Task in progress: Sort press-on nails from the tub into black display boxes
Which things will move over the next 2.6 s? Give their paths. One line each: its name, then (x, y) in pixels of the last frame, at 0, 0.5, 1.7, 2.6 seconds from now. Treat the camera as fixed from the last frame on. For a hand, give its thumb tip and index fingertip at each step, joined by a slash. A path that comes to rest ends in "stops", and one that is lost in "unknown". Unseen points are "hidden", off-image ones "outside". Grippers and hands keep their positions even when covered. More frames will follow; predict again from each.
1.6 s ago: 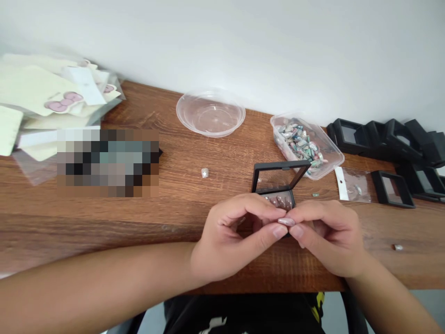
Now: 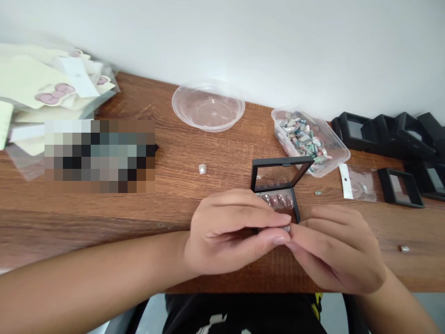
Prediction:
long pink glitter press-on nail: (286, 228) (288, 240) (284, 235) (293, 226)
left hand: (289, 235)/(298, 224) (293, 254)/(311, 232) (291, 243)/(295, 229) (289, 235)/(291, 232)
right hand: (289, 238)/(273, 236) (295, 244)/(280, 244) (299, 241)/(282, 241) (296, 226)/(290, 224)

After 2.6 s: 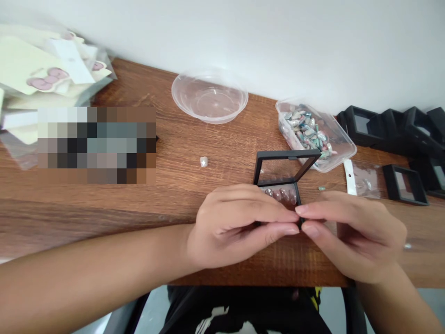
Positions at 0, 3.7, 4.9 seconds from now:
right hand: (303, 221)/(298, 218) (357, 116)/(364, 93) (269, 218)/(273, 222)

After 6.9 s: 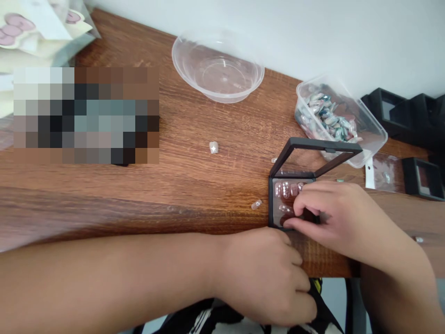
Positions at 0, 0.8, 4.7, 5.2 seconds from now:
long pink glitter press-on nail: (284, 209) (283, 206) (278, 219) (278, 219)
pink press-on nail with dark tip: hidden hidden (353, 131) (360, 123)
right hand: (292, 215)/(308, 220) (288, 215)/(297, 224) (360, 136)/(365, 139) (368, 124)/(370, 132)

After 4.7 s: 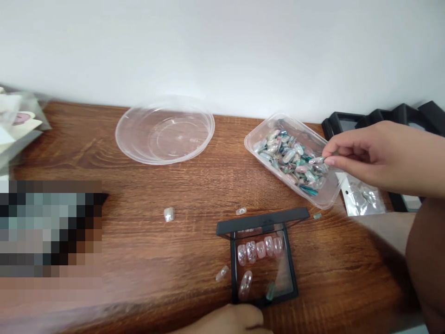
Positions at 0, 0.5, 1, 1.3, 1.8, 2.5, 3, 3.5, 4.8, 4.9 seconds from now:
pink press-on nail with dark tip: (318, 161) (321, 153) hidden hidden (319, 317) (327, 265) (321, 267) (322, 272) (284, 276) (283, 275)
right hand: (327, 165)/(332, 168) (328, 156)/(335, 160) unknown

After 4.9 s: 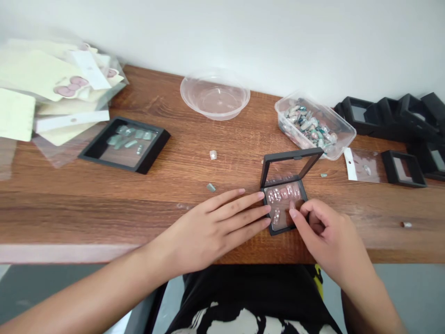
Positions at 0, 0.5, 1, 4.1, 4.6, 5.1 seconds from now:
pink press-on nail with dark tip: (292, 207) (285, 213) (277, 213) stops
shiny pale pink press-on nail: hidden hidden hidden (364, 109) (310, 203) (291, 208)
left hand: (249, 236)/(270, 221) (249, 233)/(269, 221) (251, 240)/(271, 231) unknown
right hand: (293, 211)/(303, 224) (292, 220)/(291, 219) (284, 215)/(287, 227) (366, 124)/(364, 120) (314, 208)/(314, 219) (296, 213)/(292, 225)

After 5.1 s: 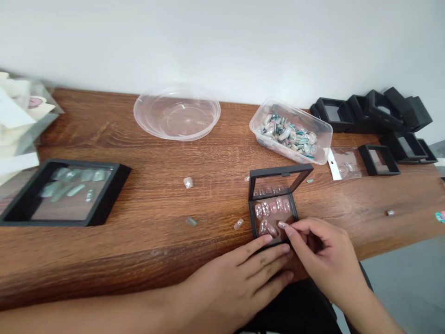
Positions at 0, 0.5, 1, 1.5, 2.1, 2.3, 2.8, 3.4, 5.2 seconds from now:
pink press-on nail with dark tip: (272, 230) (272, 230) (272, 230) (271, 229) (268, 228) (266, 228) (265, 225) stops
shiny pale pink press-on nail: (283, 225) (282, 225) (276, 219) stops
left hand: (267, 299)/(293, 275) (267, 300)/(293, 275) (266, 300)/(291, 275) (267, 315)/(289, 296) (260, 258)/(269, 236) (251, 262)/(268, 237) (254, 266)/(275, 242) (257, 260)/(277, 241) (262, 250)/(275, 243)
right hand: (289, 229)/(287, 241) (288, 228)/(289, 227) (282, 225)/(285, 235) (281, 235)/(272, 227) (272, 238)/(272, 236) (273, 235)/(273, 234) (274, 237)/(273, 238) (280, 233)/(282, 229) (335, 145)/(328, 144)

